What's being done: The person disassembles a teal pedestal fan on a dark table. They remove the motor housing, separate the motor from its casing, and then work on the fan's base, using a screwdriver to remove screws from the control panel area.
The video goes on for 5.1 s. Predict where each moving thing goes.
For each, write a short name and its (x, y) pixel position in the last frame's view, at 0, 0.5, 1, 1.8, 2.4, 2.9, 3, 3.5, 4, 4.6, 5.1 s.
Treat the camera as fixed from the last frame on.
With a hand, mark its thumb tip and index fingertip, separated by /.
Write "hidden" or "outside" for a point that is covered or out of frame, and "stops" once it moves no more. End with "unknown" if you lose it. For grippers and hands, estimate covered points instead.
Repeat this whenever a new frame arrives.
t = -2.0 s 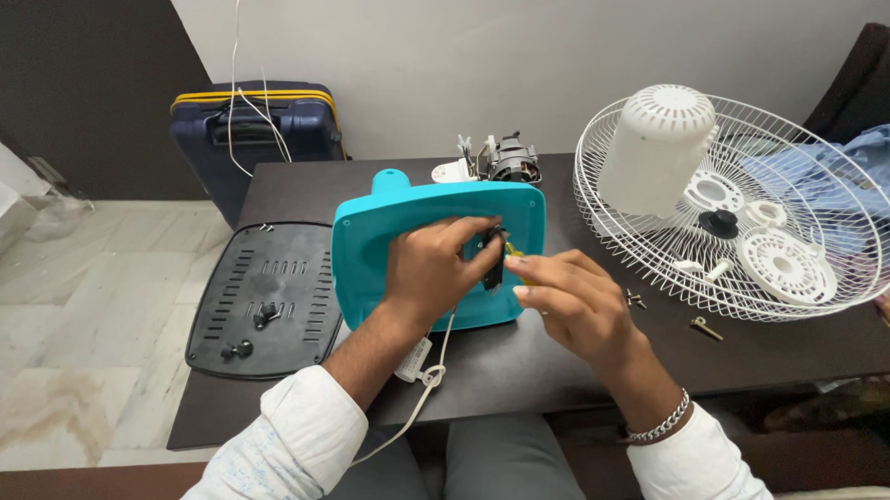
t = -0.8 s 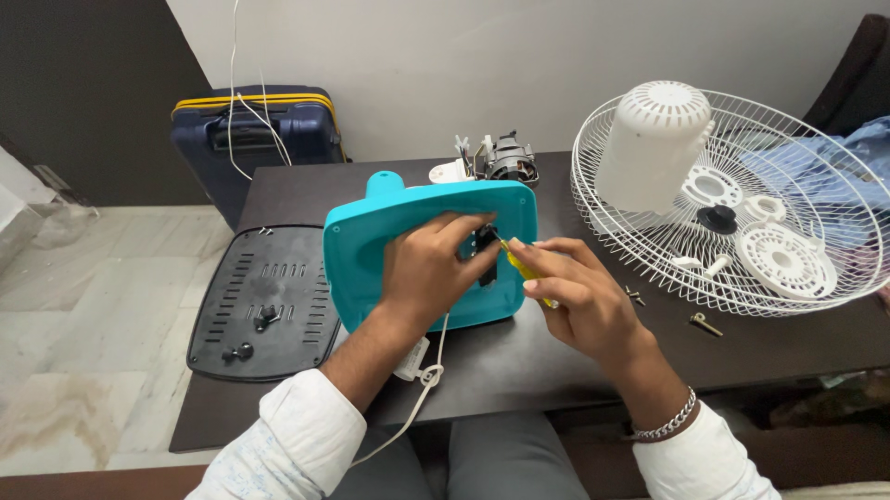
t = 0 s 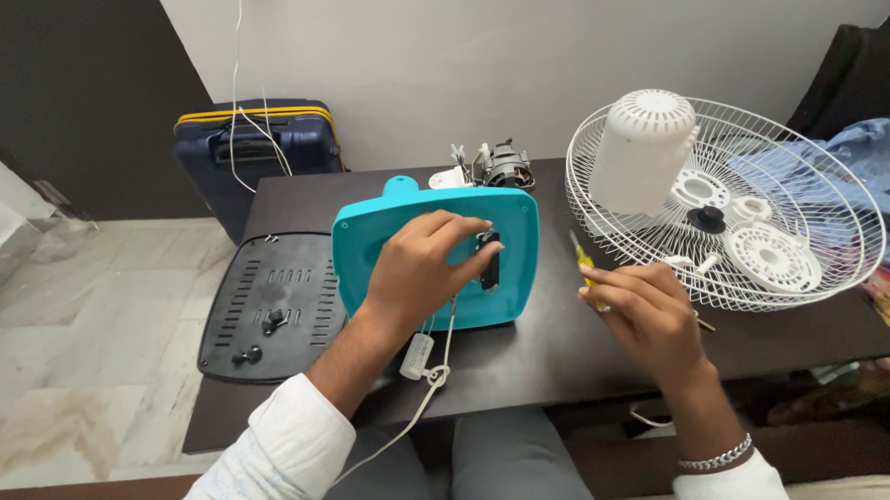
yellow-handled screwdriver: (587, 271) (569, 301) (566, 297) (560, 292) stops
left hand: (495, 248)/(483, 230) (440, 267)/(426, 268) (244, 305)/(241, 290) (272, 264)/(271, 251) (287, 244)/(283, 240) (288, 241)/(280, 242) (287, 240)/(279, 242) (283, 246)/(281, 241) (283, 250)/(275, 243) (448, 272)/(445, 249) (518, 302)/(517, 275)
right hand: (584, 297)/(589, 292) (563, 331)/(565, 309) (472, 317)/(478, 304) (342, 374)/(353, 360) (376, 361)/(382, 352) (388, 374)/(390, 360) (389, 372)/(392, 359) (402, 362)/(407, 351) (439, 332)/(447, 322) (492, 291)/(486, 275) (518, 290)/(510, 276)

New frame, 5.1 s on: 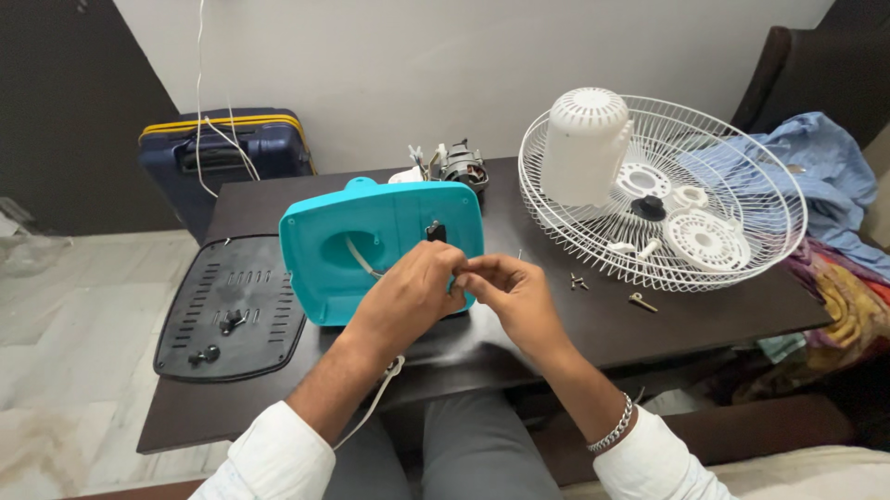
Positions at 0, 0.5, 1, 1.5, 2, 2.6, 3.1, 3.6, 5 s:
small metal screw: (458, 274) (457, 267) (454, 276) (457, 280) (448, 289) stops
left hand: (463, 289)/(458, 262) (449, 278)/(442, 250) (438, 272)/(425, 228) (430, 285)/(423, 219) (428, 280)/(427, 215) (437, 286)/(440, 212) (435, 286)/(437, 213) (431, 280)/(433, 214) (436, 280)/(439, 209)
right hand: (465, 278)/(459, 266) (466, 276)/(461, 266) (461, 286)/(460, 271) (459, 289)/(464, 277) stops

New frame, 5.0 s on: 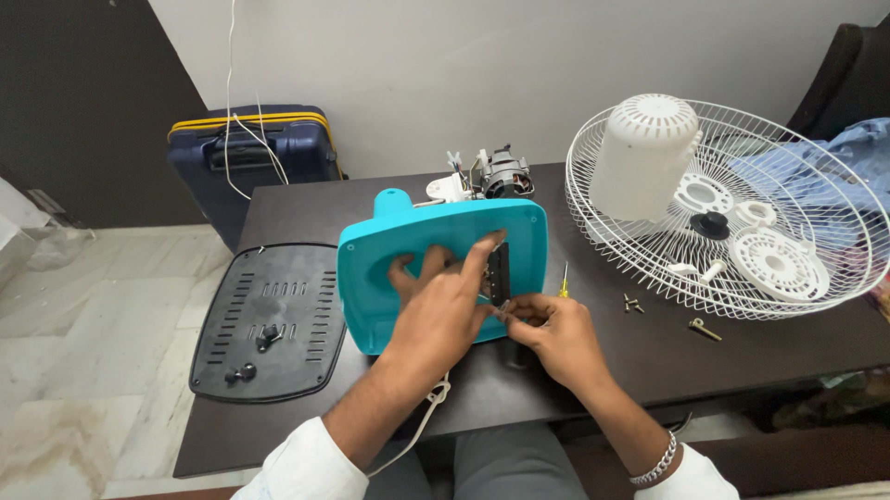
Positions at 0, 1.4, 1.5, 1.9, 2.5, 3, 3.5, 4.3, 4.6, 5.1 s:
left hand: (488, 306)/(496, 232) (478, 298)/(492, 227) (478, 299)/(493, 228) (491, 313)/(494, 228) (496, 315)/(496, 231) (494, 310)/(496, 230) (484, 307)/(500, 284) (489, 309)/(489, 308) (490, 312)/(493, 306) (490, 312)/(495, 303)
right hand: (509, 320)/(506, 304) (502, 313)/(519, 303) (501, 313)/(516, 303) (503, 312)/(520, 307) (507, 310)/(526, 312) (504, 307)/(525, 307) (503, 305)/(515, 289) (511, 299)/(541, 292) (558, 295)/(585, 282) (562, 317)/(566, 302)

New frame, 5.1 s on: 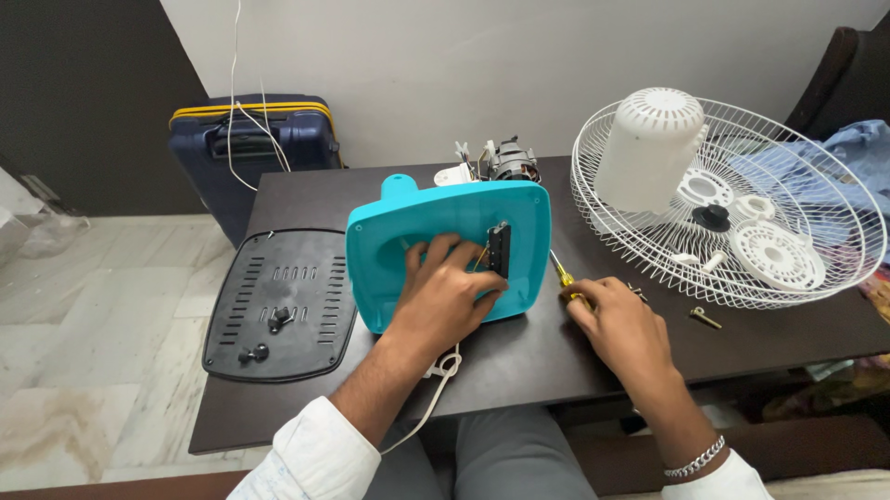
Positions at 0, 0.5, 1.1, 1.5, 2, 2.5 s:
yellow-handled screwdriver: (569, 282) (599, 290) (544, 323) (540, 323) (532, 329) (537, 319)
right hand: (566, 305)/(569, 291) (594, 293)/(603, 285) (536, 330)/(553, 335) (532, 330)/(549, 335) (511, 336)/(538, 337) (528, 363)/(554, 313)

